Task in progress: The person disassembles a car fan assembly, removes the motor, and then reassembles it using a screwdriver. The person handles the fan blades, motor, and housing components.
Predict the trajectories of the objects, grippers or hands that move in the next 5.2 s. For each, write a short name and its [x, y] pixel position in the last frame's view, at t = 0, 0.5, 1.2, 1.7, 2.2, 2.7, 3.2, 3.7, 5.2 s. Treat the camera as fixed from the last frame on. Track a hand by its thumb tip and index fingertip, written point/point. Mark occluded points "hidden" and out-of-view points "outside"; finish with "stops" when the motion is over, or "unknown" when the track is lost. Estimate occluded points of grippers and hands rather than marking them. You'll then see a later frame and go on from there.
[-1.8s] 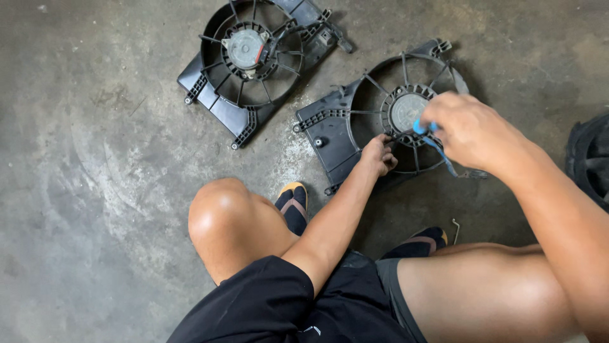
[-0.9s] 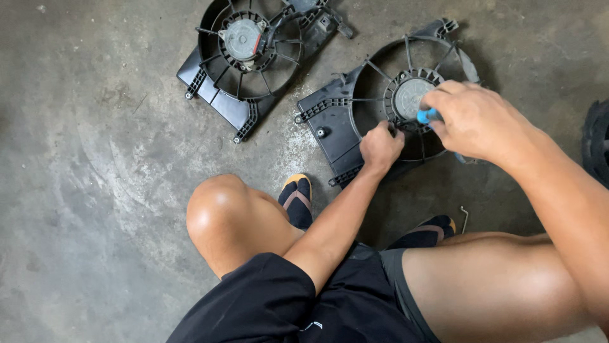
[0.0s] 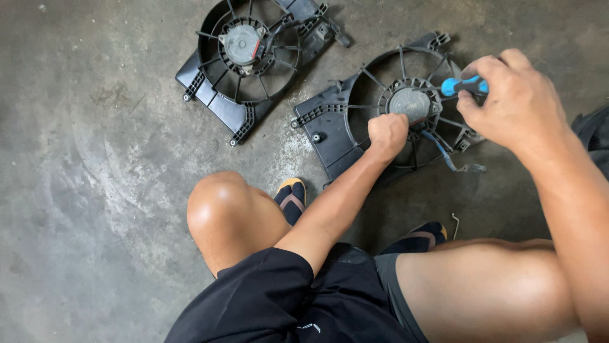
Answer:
blue-handled screwdriver: [455, 87] [453, 79] [431, 77] [430, 78] [419, 74] [432, 50] [434, 59] [425, 71] [412, 64]
left hand: [399, 122]/[400, 127] [402, 127]/[400, 128] [360, 86]/[378, 94] [361, 87]/[377, 98] [368, 80]/[375, 88] [429, 81]/[437, 65] [428, 81]/[429, 62] [385, 71]/[371, 85] [392, 89]/[394, 87]
right hand: [462, 96]/[471, 80] [460, 82]/[470, 66] [439, 84]/[445, 63] [437, 83]/[446, 63] [421, 58]/[447, 52] [419, 65]/[442, 49] [423, 68]/[439, 54] [425, 75]/[432, 54] [415, 69]/[429, 53]

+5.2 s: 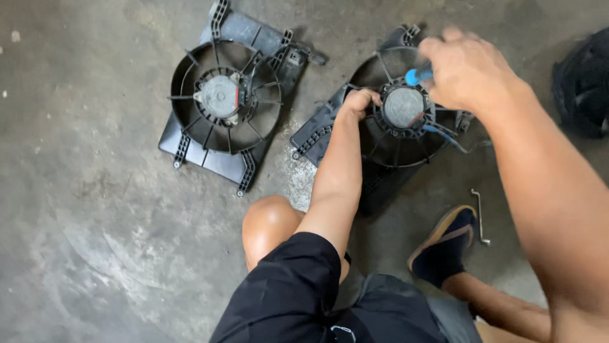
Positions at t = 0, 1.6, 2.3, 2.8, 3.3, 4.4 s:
blue-handled screwdriver: [416, 76] [429, 78] [466, 86] [488, 126] [506, 159] [393, 234]
left hand: [387, 96]/[388, 93] [387, 97]/[387, 94] [385, 94]/[376, 97] [412, 75]/[416, 103] [400, 83]/[397, 105] [453, 124]/[437, 133]
right hand: [422, 82]/[430, 61] [446, 84]/[441, 74] [485, 99]/[490, 84] unknown

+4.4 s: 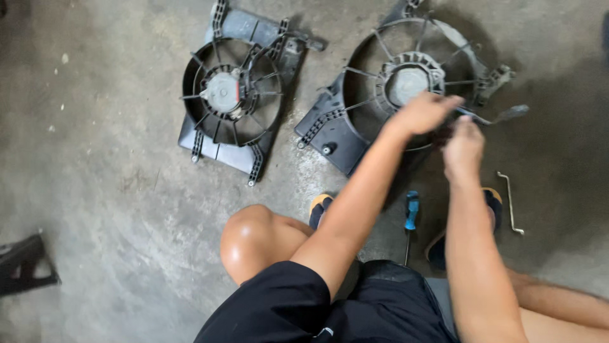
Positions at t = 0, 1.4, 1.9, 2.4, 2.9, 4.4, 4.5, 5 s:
black plastic fan shroud: [383, 100] [387, 101] [416, 85] [430, 53] hidden [189, 183] stops
round fan motor with blue wire: [410, 87] [410, 87] [410, 87] [410, 87] [410, 87] [410, 87] [410, 87] [424, 84]
left hand: [464, 99]/[450, 110] [412, 112]/[390, 118] [432, 93]/[410, 105] [426, 49]/[411, 63] unknown
right hand: [466, 107]/[447, 111] [446, 83]/[449, 91] [441, 84]/[467, 77] [559, 54]/[546, 48] [484, 97]/[486, 87] [427, 111]/[432, 105] [425, 111]/[431, 105] [422, 112]/[426, 107]

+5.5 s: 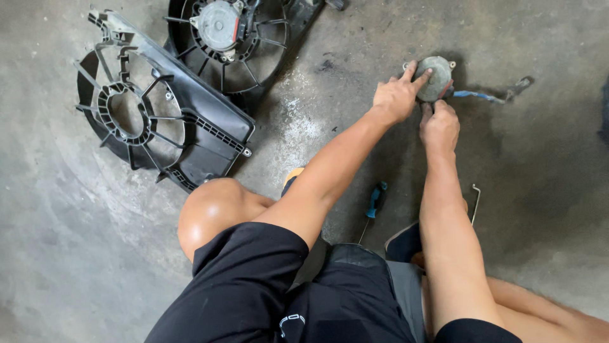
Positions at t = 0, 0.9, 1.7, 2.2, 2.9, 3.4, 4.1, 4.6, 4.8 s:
left hand: [412, 100]/[434, 68] [407, 108]/[428, 71] [401, 109]/[422, 73] [397, 115]/[419, 78] [395, 114]/[421, 77] [401, 115]/[424, 76] [406, 110]/[429, 76] [417, 121]/[428, 90] [413, 126]/[427, 91]
right hand: [423, 99]/[432, 104] [422, 105]/[430, 110] [488, 55]/[478, 56] [461, 50]/[465, 49] [447, 53]/[455, 48] [452, 56]/[453, 47] [448, 44]/[456, 54] [447, 37]/[447, 39] [427, 43]/[425, 43]

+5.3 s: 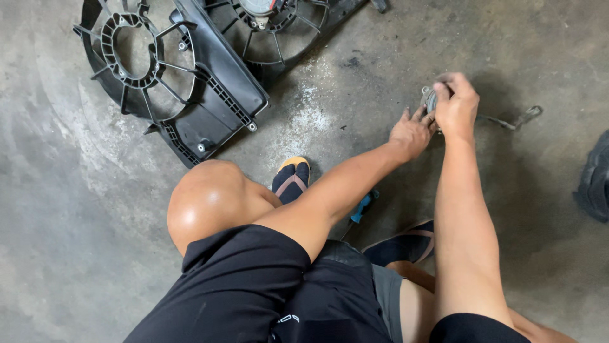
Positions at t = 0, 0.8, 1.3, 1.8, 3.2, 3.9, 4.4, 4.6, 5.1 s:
right hand: [437, 82]/[441, 74] [423, 87]/[427, 86] [420, 86]/[432, 86] [419, 85]/[431, 86] [423, 89]/[431, 88] [423, 93]/[433, 83] [424, 90]/[434, 89] [425, 90]/[431, 87] [425, 85]/[436, 86]

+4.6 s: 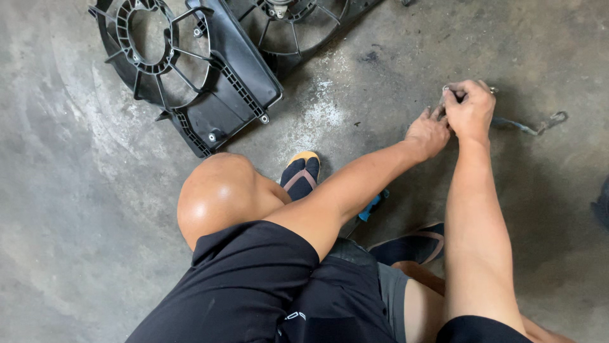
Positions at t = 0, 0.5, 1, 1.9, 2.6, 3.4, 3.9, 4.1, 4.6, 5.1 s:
round fan motor with blue wire: [446, 107] [449, 104] [466, 100] [466, 100] [466, 100] hidden hidden hidden hidden hidden
round fan motor with black wire: [280, 4] [280, 4] outside outside outside outside hidden outside outside outside
left hand: [441, 140]/[451, 125] [434, 142]/[453, 122] outside [288, 2]/outside unknown
right hand: [446, 89]/[453, 86] [446, 84]/[458, 86] [440, 105]/[445, 107] [361, 169]/[409, 152] [387, 142]/[409, 139] [503, 141]/[529, 106] [512, 145]/[534, 108] [508, 147]/[527, 113] [511, 143]/[536, 108] [509, 157]/[545, 116]

